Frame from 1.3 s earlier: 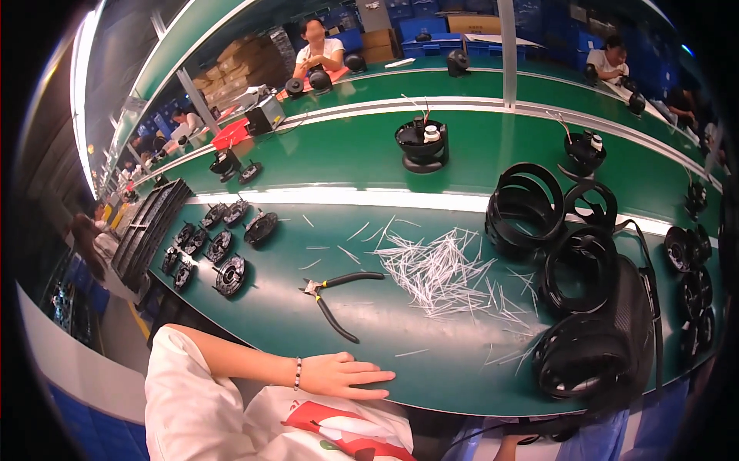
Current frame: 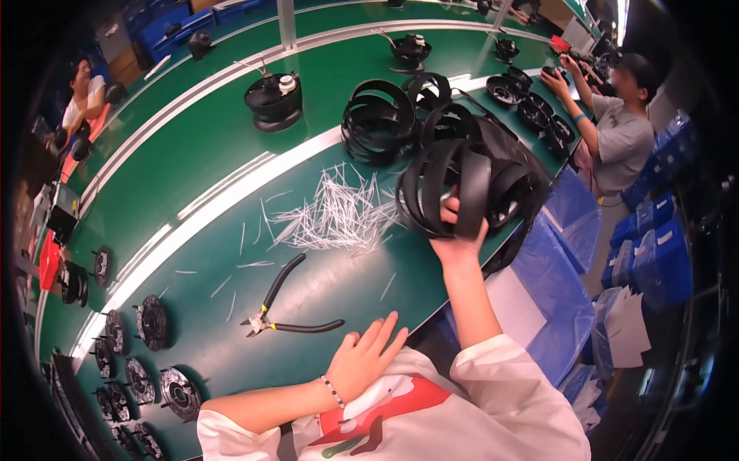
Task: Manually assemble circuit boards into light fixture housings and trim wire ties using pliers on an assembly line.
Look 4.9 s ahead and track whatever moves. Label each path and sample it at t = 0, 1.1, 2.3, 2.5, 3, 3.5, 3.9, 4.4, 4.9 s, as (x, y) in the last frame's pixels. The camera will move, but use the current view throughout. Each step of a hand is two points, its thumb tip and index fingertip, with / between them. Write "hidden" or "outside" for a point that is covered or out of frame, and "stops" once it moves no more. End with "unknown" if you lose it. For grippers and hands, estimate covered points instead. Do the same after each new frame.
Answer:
black plastic ring housing: (446, 189) (407, 189) stops
black plastic ring housing: hidden hidden hidden hidden (570, 273) (451, 237) (461, 235) (451, 243) (451, 243)
round black base with circuit board: (103, 265) (103, 265) (103, 265) (103, 265) (103, 265) (103, 265) (103, 265) (103, 265) (178, 187)
left hand: (379, 354)/(400, 330) (375, 354)/(394, 329) (378, 351)/(402, 330) (381, 354)/(402, 331) (385, 349)/(404, 325) (437, 333)/(460, 316) (451, 286)/(468, 264) (231, 290)/(227, 265) (193, 223)/(184, 197)
right hand: (471, 200)/(461, 202) (426, 220)/(451, 196) (427, 239)/(427, 228) (456, 249)/(459, 239) (575, 295)/(578, 278) (488, 250)/(470, 243) (511, 275)/(503, 247) (304, 370)/(271, 303) (319, 349)/(275, 301)

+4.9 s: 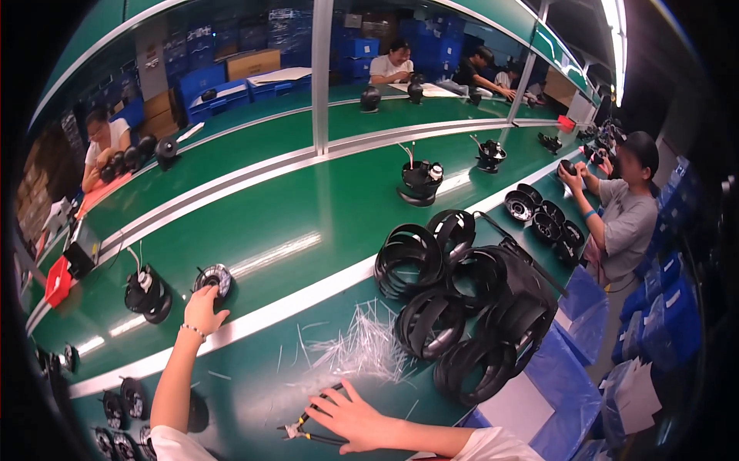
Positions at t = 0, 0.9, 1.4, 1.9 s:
black and yellow cutting pliers: (309, 426) (327, 353) (185, 214) (198, 232)
round black base with circuit board: (212, 284) (227, 383) (227, 395) (227, 395)
left hand: (224, 317)/(215, 289) (236, 411)/(230, 398) (140, 276)/(139, 268) (167, 255)/(166, 253)
right hand: (347, 447)/(310, 407) (341, 365)/(303, 348) (193, 220)/(172, 199) (206, 226)/(188, 228)

